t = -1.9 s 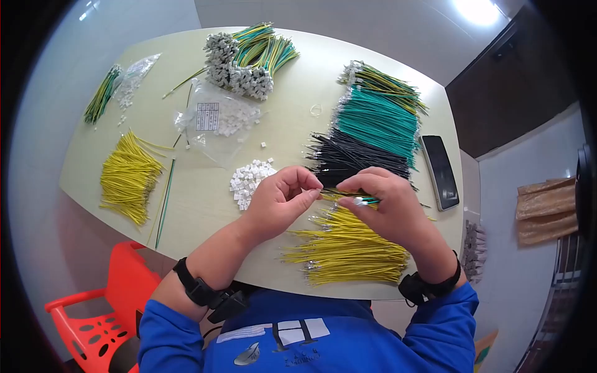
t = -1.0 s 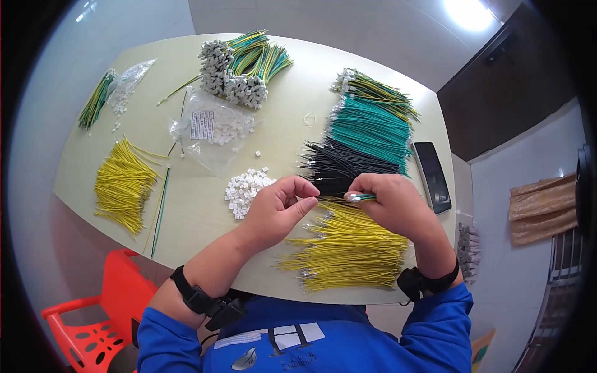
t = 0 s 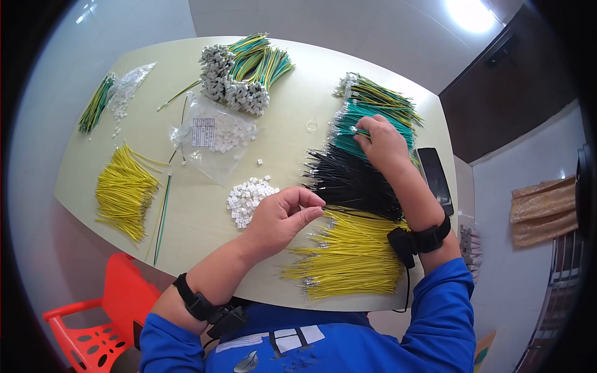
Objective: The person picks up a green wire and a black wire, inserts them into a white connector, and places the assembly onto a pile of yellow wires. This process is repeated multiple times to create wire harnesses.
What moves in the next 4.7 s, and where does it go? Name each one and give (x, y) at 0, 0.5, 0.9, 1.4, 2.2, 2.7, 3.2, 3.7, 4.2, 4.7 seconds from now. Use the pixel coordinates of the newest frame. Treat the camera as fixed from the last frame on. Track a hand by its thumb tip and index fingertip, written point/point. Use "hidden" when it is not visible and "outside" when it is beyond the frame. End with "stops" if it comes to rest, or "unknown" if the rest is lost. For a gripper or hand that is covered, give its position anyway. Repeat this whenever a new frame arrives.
bunch of wire harnesses with white connectors: (361, 131) (364, 132) (376, 154) (362, 221) (350, 224) (348, 227) (347, 224) (349, 222) stops
black wire: (364, 213) (365, 216) (363, 215) (334, 209) (330, 213) stops
green wire: hidden (373, 131) (380, 144) (332, 208) (328, 213) stops
right hand: (358, 136)/(361, 129) (365, 136)/(367, 129) (375, 146)/(374, 135) (346, 217)/(349, 212) (337, 215)/(342, 215) (336, 217)/(342, 218) (341, 219)/(340, 217) (337, 217)/(338, 214) stops

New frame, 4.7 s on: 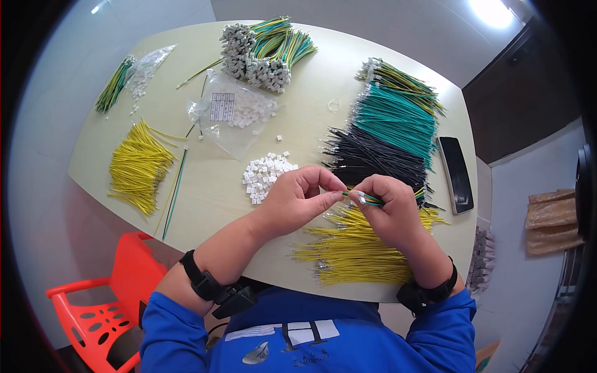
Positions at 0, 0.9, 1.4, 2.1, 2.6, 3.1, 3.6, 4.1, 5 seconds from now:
bunch of wire harnesses with white connectors: (370, 200) (371, 201) (365, 204) (361, 203) (397, 201) (368, 207) (371, 204) (374, 204) (376, 207)
small white connector: hidden hidden hidden hidden hidden (281, 137) (341, 187) (344, 193) (345, 198)
left hand: (338, 197)/(340, 191) (341, 205)/(338, 203) (338, 205)/(336, 200) (337, 201)/(334, 196) (277, 143)/(275, 136) (280, 141)/(273, 137) (335, 192)/(337, 185) (336, 199)/(338, 191) (340, 203)/(345, 192)
right hand: (354, 197)/(360, 196) (354, 202)/(361, 202) (352, 203)/(356, 202) (355, 205)/(357, 200) (392, 206)/(394, 199) (367, 216)/(374, 206) (363, 213)/(367, 203) (367, 209)/(370, 200) (364, 208)/(367, 205)

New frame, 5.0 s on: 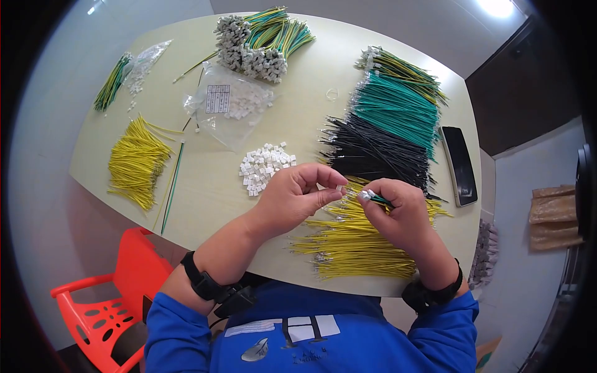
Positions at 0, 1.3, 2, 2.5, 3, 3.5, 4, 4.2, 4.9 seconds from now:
left hand: (339, 194)/(343, 182) (338, 196)/(338, 187) (337, 190)/(343, 185) (338, 192)/(343, 186) (339, 196)/(343, 189) (338, 198)/(343, 194) (339, 200)/(343, 196) (340, 201)/(344, 197) (341, 200)/(338, 197)

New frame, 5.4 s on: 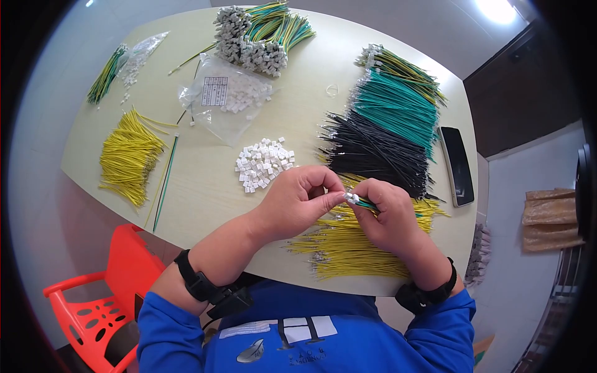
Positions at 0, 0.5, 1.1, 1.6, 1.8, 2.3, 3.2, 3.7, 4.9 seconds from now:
bunch of wire harnesses with white connectors: (366, 200) (366, 200) (383, 129) (395, 153) (388, 186) (379, 194) (375, 199) stops
small white connector: (345, 195) (347, 191) (346, 186) (343, 182) (341, 178) (341, 179) (341, 183) (342, 184) (342, 187)
yellow wire: hidden hidden (380, 196) (377, 190) (358, 182) (353, 183) (350, 187) stops
black wire: hidden hidden hidden (379, 145) (359, 178) (356, 184) (350, 188) stops
left hand: (342, 198)/(340, 197) (342, 198)/(339, 195) (340, 190)/(337, 190) (340, 182)/(338, 183) (339, 179)/(338, 182) (337, 179)/(337, 184) (339, 184)/(337, 184) (338, 188)/(337, 186) (337, 192)/(337, 189)

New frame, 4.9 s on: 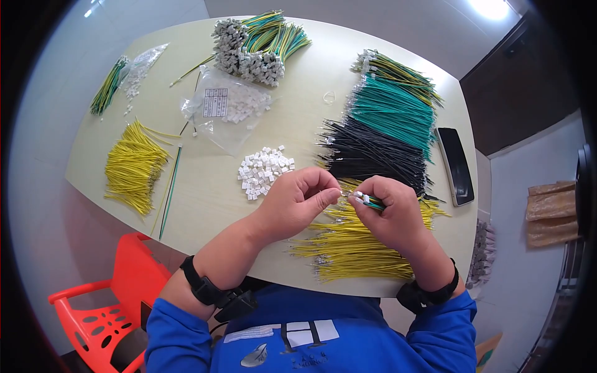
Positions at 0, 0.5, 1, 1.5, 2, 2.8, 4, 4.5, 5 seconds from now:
left hand: (336, 196)/(336, 194) (335, 195)/(335, 193) (335, 195)/(335, 193) (334, 195)/(333, 194) (334, 191)/(336, 189) (335, 195)/(342, 189) (334, 189)/(337, 182) stops
right hand: (355, 204)/(360, 196) (353, 204)/(357, 195) (354, 203)/(357, 193) (353, 206)/(354, 195) (354, 192)/(358, 194) (350, 194)/(354, 196) stops

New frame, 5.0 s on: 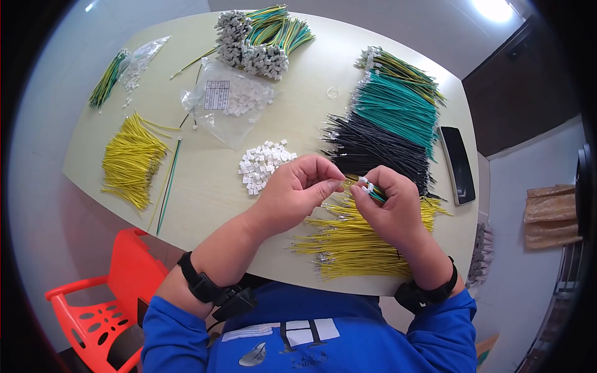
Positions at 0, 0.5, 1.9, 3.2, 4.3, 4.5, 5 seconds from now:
bunch of wire harnesses with white connectors: (372, 191) (368, 195) (371, 192) (372, 188) (369, 193) (371, 192) (400, 114)
yellow wire: (352, 181) (350, 182) (351, 182) (350, 184) (349, 186) (352, 187) (386, 201)
black wire: (351, 186) (348, 187) (349, 187) (349, 188) (348, 188) (351, 189) (384, 213)
right hand: (354, 189)/(363, 192) (351, 189)/(361, 192) (354, 189)/(362, 190) (349, 190)/(356, 191) (348, 189)/(356, 192) (353, 190)/(360, 191) (393, 116)/(397, 112)

